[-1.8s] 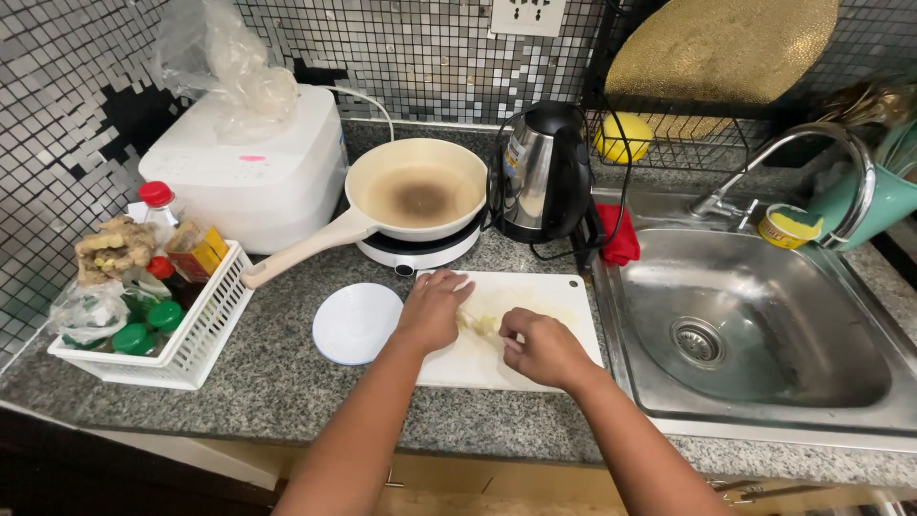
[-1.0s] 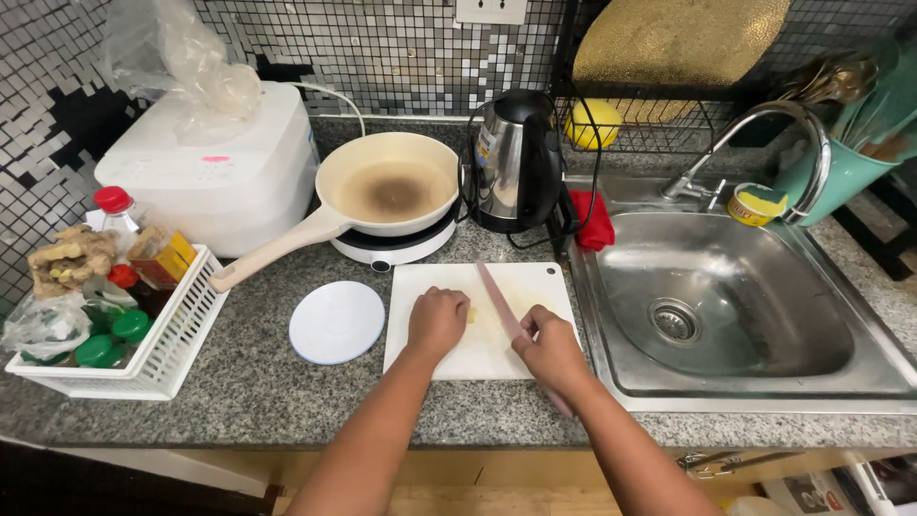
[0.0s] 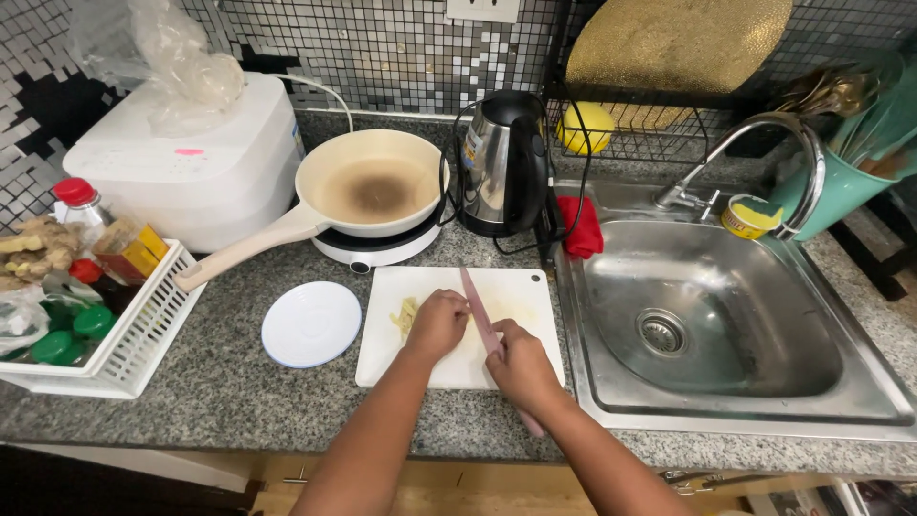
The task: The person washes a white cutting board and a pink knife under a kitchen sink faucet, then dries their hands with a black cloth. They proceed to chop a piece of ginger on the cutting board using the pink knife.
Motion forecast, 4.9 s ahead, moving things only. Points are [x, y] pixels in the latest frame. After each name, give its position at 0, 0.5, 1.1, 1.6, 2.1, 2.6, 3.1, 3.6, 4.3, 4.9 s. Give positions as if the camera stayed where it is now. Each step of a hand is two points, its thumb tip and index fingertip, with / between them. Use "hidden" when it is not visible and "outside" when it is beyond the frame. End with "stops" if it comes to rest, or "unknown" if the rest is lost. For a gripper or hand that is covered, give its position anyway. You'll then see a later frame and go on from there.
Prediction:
pink knife: [496, 348] [481, 342] [484, 343] [482, 335] [480, 342] [499, 328] [500, 328] [491, 329] [461, 342] [474, 343]
sliced ginger: [407, 315] [407, 315] [407, 315] [407, 315] [407, 315] [407, 315] [407, 315] [407, 315] [415, 317] [438, 325]
left hand: [464, 316]/[468, 311] [460, 320]/[464, 318] [462, 319]/[465, 319] [462, 321]/[465, 319] [459, 320]/[464, 321] [456, 317]/[460, 316] [457, 318]/[463, 314] [473, 328]/[459, 318] [402, 301]/[401, 286] [429, 336]/[438, 315]
right hand: [494, 354]/[495, 327] [482, 347]/[480, 324] [487, 351]/[485, 328] [486, 338]/[484, 314] [482, 347]/[478, 325] [497, 328]/[499, 303] [498, 330]/[499, 306] [488, 331]/[488, 308] [458, 343]/[460, 321] [470, 344]/[475, 323]

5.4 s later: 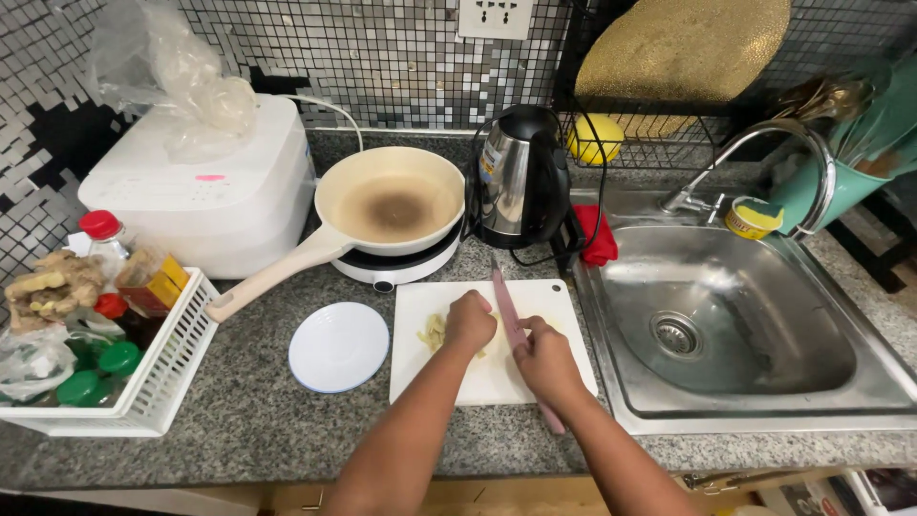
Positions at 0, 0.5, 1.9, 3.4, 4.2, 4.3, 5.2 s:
pink knife: [520, 343] [529, 347] [525, 349] [519, 353] [533, 338] [533, 337] [474, 353]
left hand: [485, 317]/[488, 310] [483, 320]/[486, 319] [492, 323]/[494, 322] [490, 324]/[491, 326] [480, 325]/[494, 315] [488, 326]/[505, 309] [427, 308]/[428, 295]
right hand: [521, 345]/[522, 323] [527, 348]/[525, 325] [528, 349]/[522, 327] [524, 361]/[517, 332] [530, 337]/[534, 320] [529, 337]/[536, 323] [485, 363]/[486, 347]

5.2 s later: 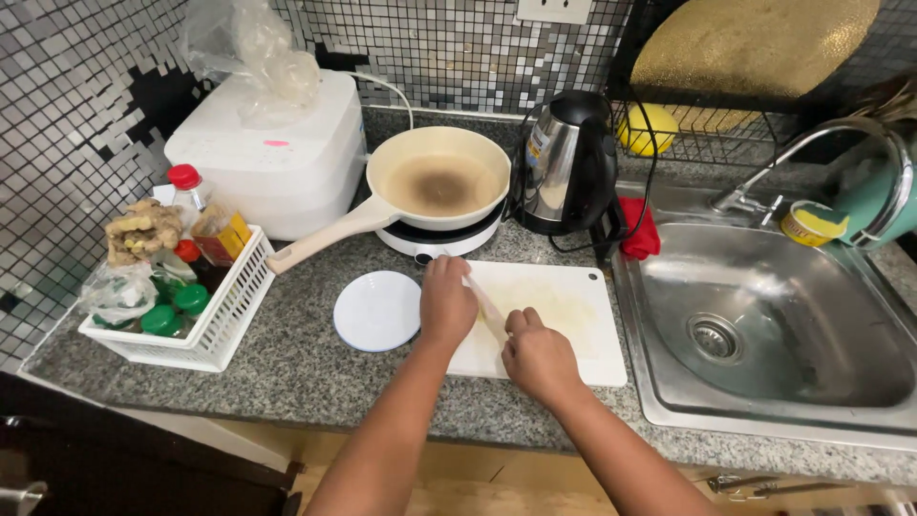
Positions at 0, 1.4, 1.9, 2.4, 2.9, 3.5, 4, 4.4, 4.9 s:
pink knife: [502, 333] [550, 349] [549, 351] [542, 349] [536, 349] [539, 348] [531, 346] [523, 343] [494, 338]
left hand: [460, 285]/[462, 273] [517, 323]/[521, 314] [516, 320]/[518, 318] [511, 321]/[519, 321] [514, 319]/[516, 323] [508, 328]/[518, 324] [510, 328]/[519, 325] [496, 322]/[504, 304] [476, 315]/[482, 314]
right hand: [511, 343]/[515, 328] [553, 352]/[561, 347] [553, 352]/[558, 345] [549, 345]/[547, 337] [540, 348]/[543, 337] [541, 343]/[544, 334] [532, 353]/[535, 334] [528, 353]/[535, 336] [505, 350]/[507, 339]

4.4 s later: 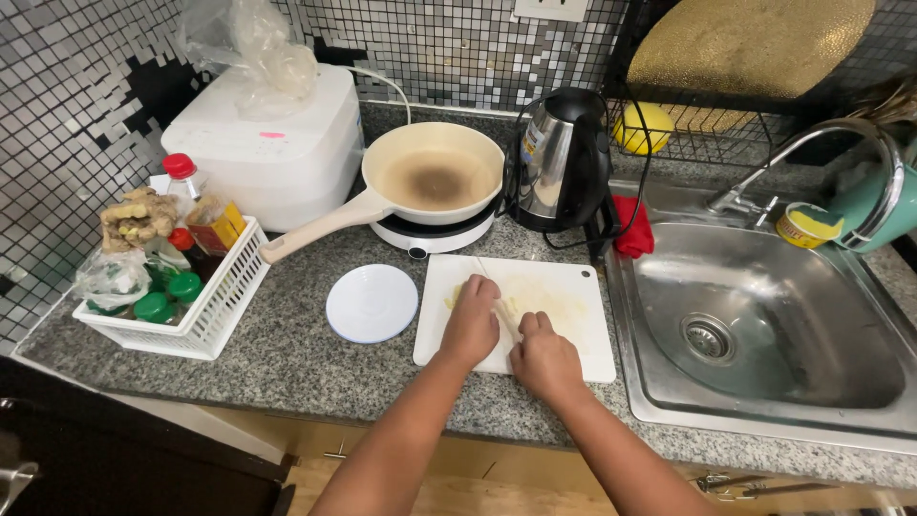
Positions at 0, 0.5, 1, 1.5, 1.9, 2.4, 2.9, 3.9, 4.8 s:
pink knife: [516, 335] [487, 330] [516, 327] [562, 323] [561, 315] [556, 325] [556, 325] [556, 325] [620, 331]
white cutting board: [513, 315] [513, 315] [513, 315] [513, 315] [513, 315] [509, 316] [512, 316] [545, 332] [585, 329]
sliced ginger: [454, 298] [454, 298] [454, 298] [454, 298] [454, 298] [454, 298] [454, 298] [454, 298] [535, 316]
left hand: [489, 315]/[498, 296] [469, 307]/[476, 306] [480, 307]/[490, 278] [511, 316]/[520, 310] [489, 305]/[492, 302] [457, 300]/[442, 287] [456, 306]/[440, 292] [493, 313]/[463, 301] [528, 333]/[515, 290]
right hand: [521, 345]/[528, 329] [497, 342]/[500, 331] [522, 339]/[526, 328] [568, 332]/[570, 321] [547, 326]/[567, 315] [582, 305]/[599, 295] [588, 318]/[613, 311] [632, 324]/[647, 326] [610, 345]/[631, 312]

